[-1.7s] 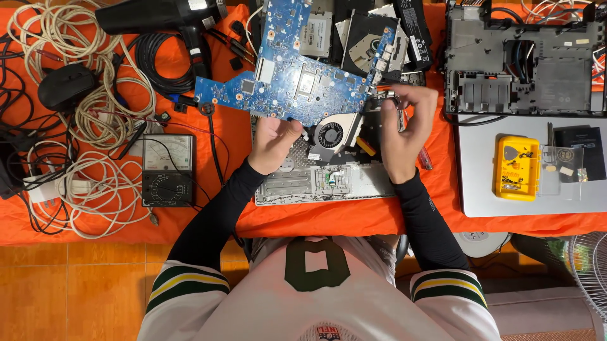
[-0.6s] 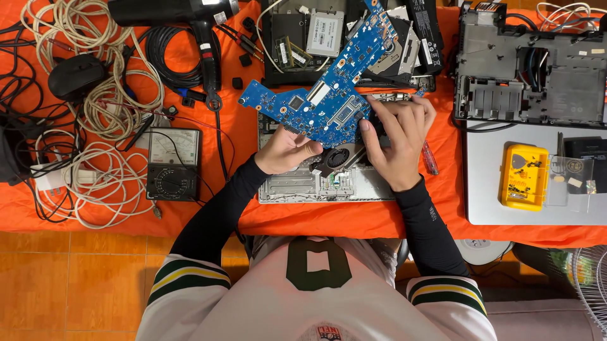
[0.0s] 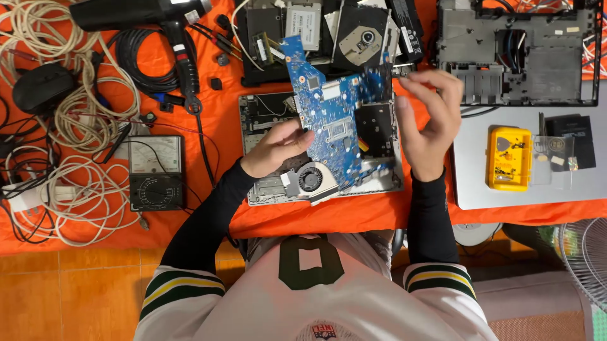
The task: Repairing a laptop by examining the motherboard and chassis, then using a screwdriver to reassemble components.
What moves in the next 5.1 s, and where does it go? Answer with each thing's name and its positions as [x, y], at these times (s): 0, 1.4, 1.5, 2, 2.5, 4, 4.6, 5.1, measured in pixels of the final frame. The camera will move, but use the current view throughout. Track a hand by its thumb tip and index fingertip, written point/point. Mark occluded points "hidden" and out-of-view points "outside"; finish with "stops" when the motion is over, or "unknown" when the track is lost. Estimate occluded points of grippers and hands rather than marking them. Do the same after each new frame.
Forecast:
blue laptop motherboard with fan: [327, 128] [337, 147] [337, 147] [337, 147] [337, 148] [343, 106] [339, 104] [338, 103]
left hand: [311, 137]/[324, 128] [319, 149]/[323, 158] [318, 149]/[324, 157] [316, 147]/[313, 159] [317, 147]/[313, 161] [247, 86]/[301, 89] [230, 81]/[275, 76] [236, 81]/[280, 71]
right hand: [400, 97]/[403, 83] [352, 119]/[358, 110] [351, 120]/[358, 112] [352, 118]/[357, 111] [350, 119]/[359, 112] [385, 92]/[378, 95] [378, 104]/[367, 99] [375, 106]/[362, 98]

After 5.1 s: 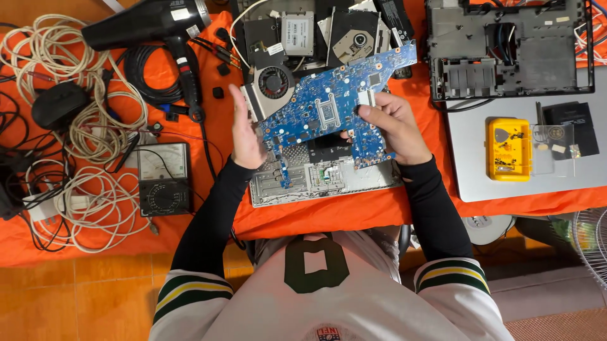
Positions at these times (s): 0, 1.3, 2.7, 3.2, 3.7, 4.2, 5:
blue laptop motherboard with fan: [327, 109] [321, 104] [324, 106] [327, 105] [326, 106] [349, 98] [575, 50]
left hand: [229, 93]/[271, 82] [265, 100]/[239, 61] [275, 112]/[272, 80] [274, 119]/[286, 102] [254, 111]/[258, 101] [242, 104]/[229, 103] [252, 82]/[242, 87]
right hand: [363, 110]/[350, 103] [357, 110]/[348, 106] [363, 112]/[355, 109] [362, 112]/[354, 109] [363, 111]/[354, 108] [383, 103]/[375, 98] [600, 64]/[583, 59]

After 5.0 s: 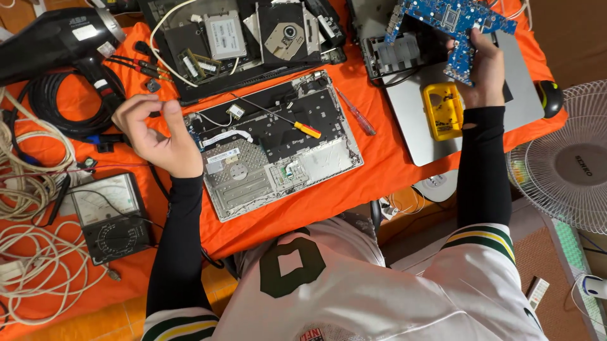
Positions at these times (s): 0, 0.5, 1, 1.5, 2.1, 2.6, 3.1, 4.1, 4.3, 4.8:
blue laptop motherboard with fan: [451, 19] [414, 41] [376, 39] stops
white ribbon cable: [229, 134] [229, 134] [229, 134] [229, 134] [229, 134] [229, 134] [200, 146] [192, 141] stops
left hand: [171, 98]/[162, 106] [153, 106]/[157, 101] [217, 155]/[211, 144] [236, 171]/[214, 151] [221, 173]/[184, 154] [167, 125]/[150, 103] [177, 142]/[154, 119] [187, 147]/[165, 120] [189, 147]/[167, 120] [182, 135]/[162, 112]
right hand: [478, 30]/[465, 28] [455, 43]/[453, 47] unknown

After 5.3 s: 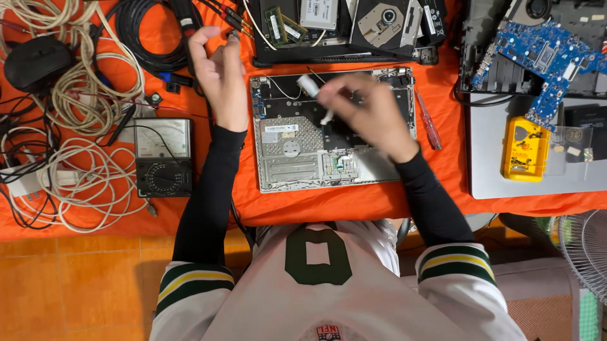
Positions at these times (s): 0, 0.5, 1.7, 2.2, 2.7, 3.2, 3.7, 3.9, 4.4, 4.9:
yellow-handled screwdriver: [371, 113] [371, 113] [398, 87] [284, 39] [242, 44] [239, 43] [239, 41] [239, 47] stops
white ribbon cable: [316, 95] [336, 22] [323, 10] stops
left hand: [231, 40]/[219, 33] [222, 50]/[209, 41] [258, 115]/[244, 82] [258, 125]/[236, 84] [257, 129]/[237, 81] [257, 129]/[238, 82] [257, 128]/[238, 82] [258, 128]/[242, 75] [245, 126]/[241, 84] [245, 126]/[242, 79]
right hand: [325, 99]/[322, 95] [343, 8]/[344, 7] [416, 94]/[425, 91] [301, 33]/[301, 18] [240, 32]/[236, 25] [235, 32]/[230, 26] [235, 31]/[231, 24] [231, 35]/[230, 27] [233, 40]/[232, 30] [236, 42]/[232, 31]

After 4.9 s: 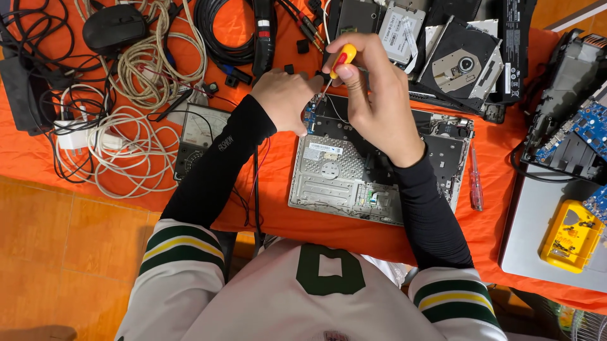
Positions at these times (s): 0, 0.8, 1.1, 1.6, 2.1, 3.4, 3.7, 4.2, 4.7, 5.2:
yellow-handled screwdriver: [338, 69] [338, 70] [334, 70] [330, 71] [327, 72] [323, 74] [319, 74] [330, 72] [337, 67] [341, 62]
left hand: [299, 133]/[312, 88] [300, 133]/[310, 89] [302, 127]/[306, 90] [304, 121]/[306, 83] [303, 121]/[314, 77] [297, 126]/[309, 84] [297, 125]/[310, 80] [300, 118]/[318, 85] [306, 110]/[308, 82] [308, 106]/[306, 79]
right hand: [337, 62]/[338, 51] [337, 62]/[334, 46] [315, 81]/[314, 51] [331, 77]/[319, 63] [306, 83]/[306, 59] [310, 82]/[310, 54] [316, 80]/[308, 49] [324, 78]/[318, 46] [331, 76]/[322, 44] [329, 77]/[324, 39]

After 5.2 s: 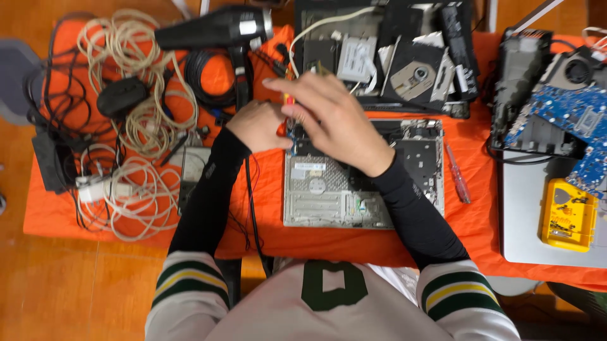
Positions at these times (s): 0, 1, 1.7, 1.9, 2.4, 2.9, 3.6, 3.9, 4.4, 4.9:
left hand: [290, 144]/[284, 123] [290, 139]/[289, 107] [290, 136]/[287, 105] [291, 136]/[292, 98] [291, 136]/[289, 99] [291, 135]/[290, 102] [288, 134]/[282, 110] [290, 135]/[287, 104] [290, 135]/[289, 102] [289, 136]/[286, 108]

